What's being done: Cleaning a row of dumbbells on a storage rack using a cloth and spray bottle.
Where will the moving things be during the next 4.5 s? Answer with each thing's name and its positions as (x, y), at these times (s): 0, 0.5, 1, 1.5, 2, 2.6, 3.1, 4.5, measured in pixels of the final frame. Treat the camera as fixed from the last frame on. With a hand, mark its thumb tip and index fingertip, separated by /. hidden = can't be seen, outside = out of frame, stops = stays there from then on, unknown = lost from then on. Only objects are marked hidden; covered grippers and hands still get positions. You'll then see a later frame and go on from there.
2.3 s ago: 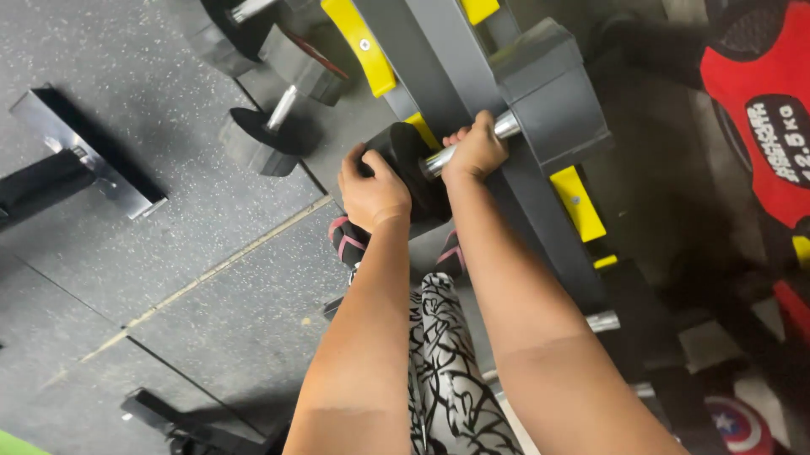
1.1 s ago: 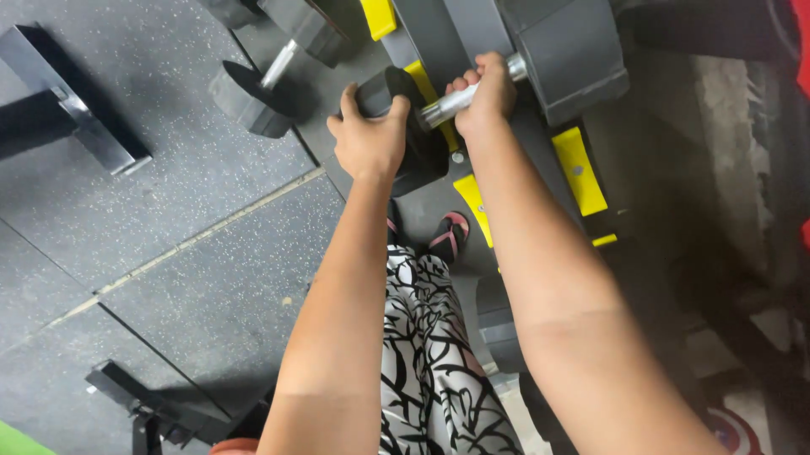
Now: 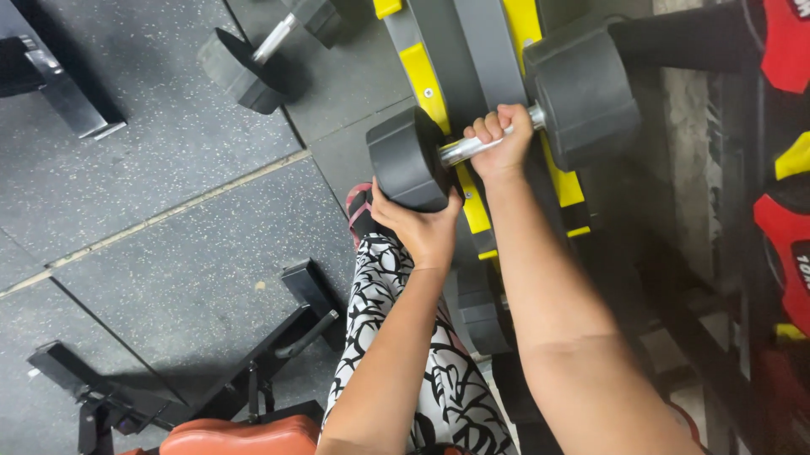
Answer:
large black dumbbell with chrome handle: (491, 136) (491, 144) (494, 148) (493, 152) (505, 187) (511, 199) stops
left hand: (451, 189)/(371, 182) (464, 210)/(385, 192) (422, 131)/(365, 127) (432, 150)/(387, 128) (460, 221)/(400, 199) (467, 272)/(408, 221) (354, 347)/(314, 306) outside
right hand: (505, 106)/(509, 129) (507, 116)/(509, 138) (513, 115)/(506, 128) (507, 117)/(508, 136) (517, 158)/(520, 177) (521, 188)/(513, 187) (466, 307)/(464, 289) (192, 320)/(191, 303)

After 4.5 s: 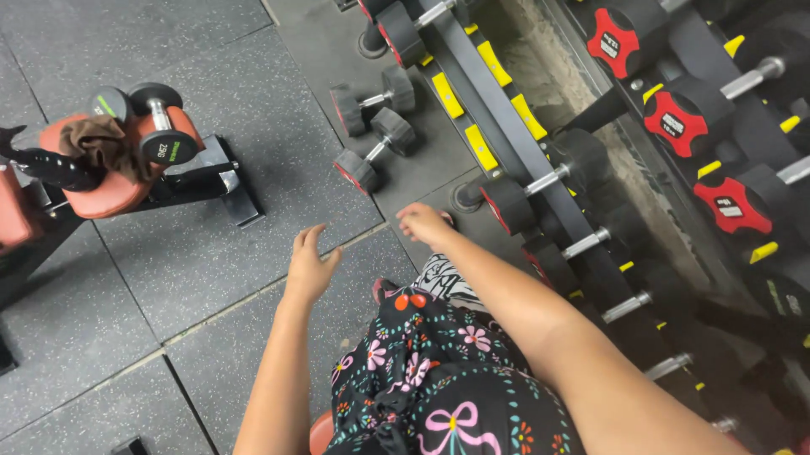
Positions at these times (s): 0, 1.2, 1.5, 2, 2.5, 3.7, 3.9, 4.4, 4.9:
left hand: (339, 250)/(320, 225) (344, 137)/(326, 116) (360, 109)/(345, 87) (355, 89)/(358, 67) (333, 83)/(342, 60) (411, 12)/outside (412, 13)/(398, 3) outside/(380, 10) (413, 2)/(372, 18)
right hand: (404, 220)/(399, 217) (429, 127)/(424, 125) (422, 120)/(417, 119) (409, 121)/(406, 120) (383, 111)/(380, 110) (443, 59)/(438, 62) (451, 62)/(447, 64) (449, 30)/(446, 39) (447, 5)/(445, 21)

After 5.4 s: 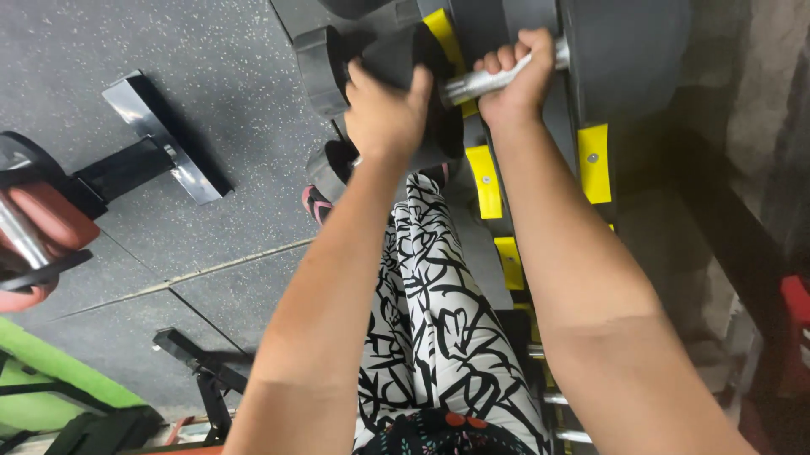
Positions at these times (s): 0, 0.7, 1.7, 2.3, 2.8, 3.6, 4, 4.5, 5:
large black dumbbell with chrome handle: (504, 73) (509, 107) (515, 144) (515, 147) (516, 146) (520, 174) (528, 203) (530, 207) (531, 199)
left hand: (426, 72)/(345, 61) (439, 133)/(360, 115) (456, 182)/(373, 168) (446, 145)/(362, 123) (454, 135)/(384, 114) (455, 188)/(410, 157) (475, 237)/(409, 213) (486, 253)/(404, 232) (468, 213)/(406, 181)
right hand: (527, 32)/(526, 62) (532, 72)/(533, 102) (538, 109)/(533, 127) (526, 100)/(523, 115) (536, 93)/(524, 116) (530, 131)/(534, 152) (538, 162)/(539, 182) (541, 163)/(536, 169) (539, 163)/(541, 160)

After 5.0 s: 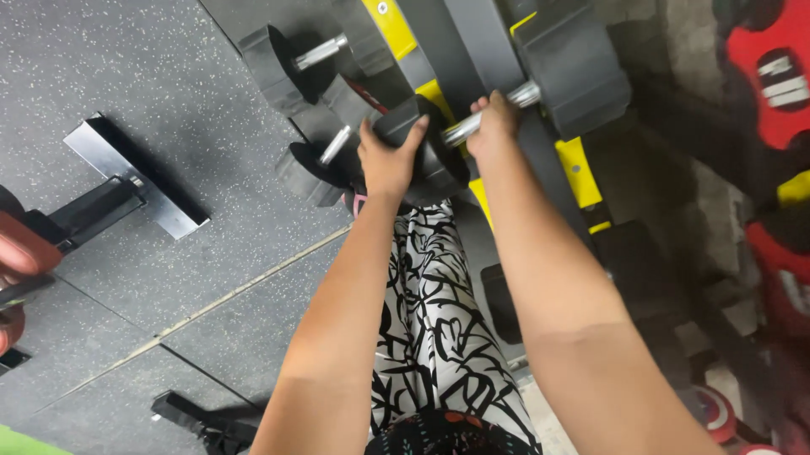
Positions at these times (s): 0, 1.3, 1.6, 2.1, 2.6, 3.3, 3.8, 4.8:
large black dumbbell with chrome handle: (490, 114) (496, 113) (495, 131) (512, 166) (513, 167) (511, 170) (524, 191) (533, 215)
left hand: (424, 125)/(360, 119) (431, 112)/(392, 107) (440, 147)/(395, 129) (472, 210)/(419, 199) (445, 203)/(399, 184) (451, 161)/(417, 162) (472, 203)/(424, 191) (493, 268)/(435, 237)
right hand: (493, 91)/(495, 91) (501, 75)/(505, 89) (503, 92)/(510, 111) (517, 129)/(524, 148) (521, 132)/(528, 151) (520, 133)/(523, 146) (531, 158)/(539, 175) (530, 205)/(540, 191)

